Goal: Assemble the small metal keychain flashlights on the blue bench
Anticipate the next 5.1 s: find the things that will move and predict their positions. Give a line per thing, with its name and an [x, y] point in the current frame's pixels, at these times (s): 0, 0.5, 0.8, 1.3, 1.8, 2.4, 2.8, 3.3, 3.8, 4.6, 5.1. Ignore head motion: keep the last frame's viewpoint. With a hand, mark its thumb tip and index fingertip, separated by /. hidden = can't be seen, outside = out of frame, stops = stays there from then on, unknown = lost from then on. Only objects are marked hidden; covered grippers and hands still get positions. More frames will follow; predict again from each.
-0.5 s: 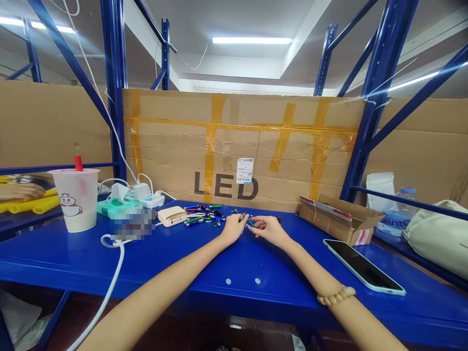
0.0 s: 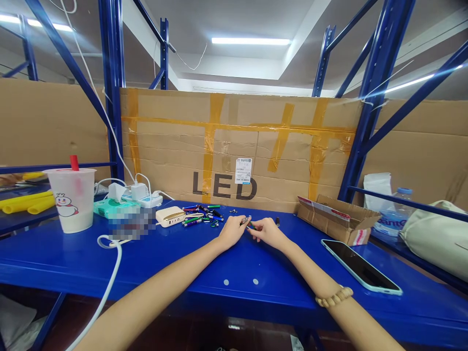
silver keychain flashlight: [246, 220] [246, 220] [242, 218] [242, 224] hidden hidden hidden [231, 221] [231, 218] [231, 213] [204, 194]
green keychain flashlight: [254, 226] [255, 224] [255, 221] [251, 221] [246, 224] [246, 225] [230, 212] [209, 211] hidden hidden hidden
left hand: [250, 218]/[245, 230] [249, 217]/[245, 228] [245, 216]/[244, 227] [239, 226]/[239, 231] [238, 226]/[239, 229] [236, 226]/[236, 227] [228, 215]/[227, 218] [196, 212]/[194, 206] [235, 221]/[235, 217] [231, 208]/[232, 203] [200, 188]/[201, 184]
right hand: [248, 230]/[251, 236] [250, 226]/[250, 233] [254, 223]/[252, 228] [248, 222]/[246, 226] [249, 226]/[248, 232] [247, 230]/[245, 234] [250, 227]/[252, 217] [271, 223]/[267, 219] [264, 226]/[258, 223] [261, 228]/[256, 228] [261, 229]/[255, 229]

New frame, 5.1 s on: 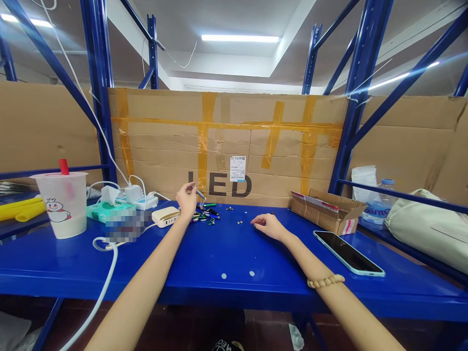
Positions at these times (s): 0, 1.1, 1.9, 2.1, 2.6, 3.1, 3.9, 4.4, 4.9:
black keychain flashlight: hidden hidden hidden hidden hidden hidden [206, 201] [213, 211] [213, 211]
left hand: [195, 187]/[196, 183] [204, 214]/[218, 214] [207, 197]/[207, 196] [199, 189]/[198, 190] [200, 206]/[202, 206] [224, 211]/[224, 206] [205, 188]/[204, 193] [214, 221]/[210, 220] [209, 197]/[206, 203]
right hand: [256, 225]/[250, 224] [259, 211]/[254, 209] [254, 208]/[250, 207] [263, 202]/[259, 200] [271, 214]/[269, 212] [247, 213]/[244, 208] [267, 204]/[264, 201] [259, 211]/[256, 209] [260, 210]/[256, 208]

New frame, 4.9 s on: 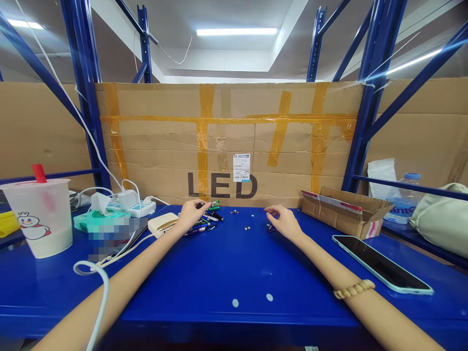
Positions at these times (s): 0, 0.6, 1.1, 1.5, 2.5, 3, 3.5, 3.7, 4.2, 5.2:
green flashlight barrel: [203, 205] [219, 225] hidden hidden [233, 233] [227, 234] [228, 236] [227, 234] [221, 227] [206, 211]
left hand: [211, 201]/[208, 208] [228, 233]/[226, 230] [223, 235]/[226, 228] [225, 229]/[225, 214] [240, 235]/[237, 246] [240, 231]/[227, 248] [233, 237]/[225, 244] [232, 236]/[225, 243] [231, 225]/[220, 235] [216, 208]/[211, 216]
right hand: [270, 214]/[264, 212] [266, 219]/[260, 218] [217, 208]/[211, 206] [224, 206]/[224, 205] [244, 230]/[244, 229] [236, 239]/[235, 236] [233, 230]/[231, 229] [232, 228]/[230, 228] [239, 222]/[236, 218] [244, 235]/[244, 234]

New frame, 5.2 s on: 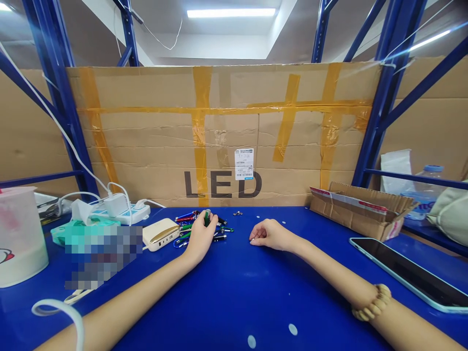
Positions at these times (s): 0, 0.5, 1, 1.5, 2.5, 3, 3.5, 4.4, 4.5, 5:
green flashlight barrel: [207, 218] [229, 240] [228, 240] [226, 237] [222, 232] [209, 220] [213, 220] [222, 234] [226, 238] [229, 241]
left hand: [218, 214]/[213, 224] [234, 240]/[226, 248] [232, 240]/[228, 250] unknown
right hand: [251, 243]/[251, 241] [237, 236]/[231, 237] [233, 240]/[229, 242] [262, 217]/[257, 211] [228, 222]/[226, 219] [233, 222]/[229, 213] [236, 215]/[230, 212] [257, 225]/[253, 222] [245, 223]/[244, 216] [235, 238]/[230, 226]

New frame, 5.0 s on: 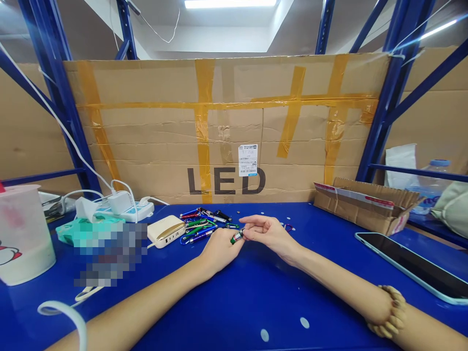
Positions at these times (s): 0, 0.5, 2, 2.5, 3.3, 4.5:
green flashlight barrel: [236, 237] [239, 241] [242, 244] [244, 247] hidden [247, 234]
left hand: [243, 236]/[232, 248] [241, 240]/[236, 253] [240, 244]/[244, 253] [244, 232]/[238, 256] [243, 226]/[241, 248] [248, 234]/[252, 236]
right hand: [243, 234]/[237, 222] [243, 240]/[248, 242] [242, 238]/[254, 257] [245, 250]/[256, 263] [243, 244]/[254, 263] [256, 238]/[265, 253]

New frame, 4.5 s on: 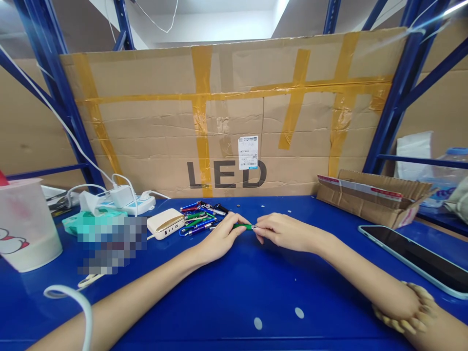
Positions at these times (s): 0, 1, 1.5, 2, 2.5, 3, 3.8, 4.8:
green flashlight barrel: [244, 226] [249, 224] [234, 219] [241, 227] [245, 225] [241, 230] [245, 233] [236, 226]
left hand: [245, 226]/[250, 228] [252, 229]/[257, 223] [241, 217]/[246, 217] [246, 228]/[249, 225] [245, 227]/[254, 220] [247, 235]/[254, 226] [246, 237]/[250, 229] [246, 225]/[245, 227]
right hand: [254, 230]/[263, 245] [255, 225]/[268, 236] [249, 221]/[248, 219] [251, 229]/[255, 233] [249, 227]/[255, 240] [250, 228]/[253, 240] [247, 230]/[254, 232] [244, 218]/[249, 224]

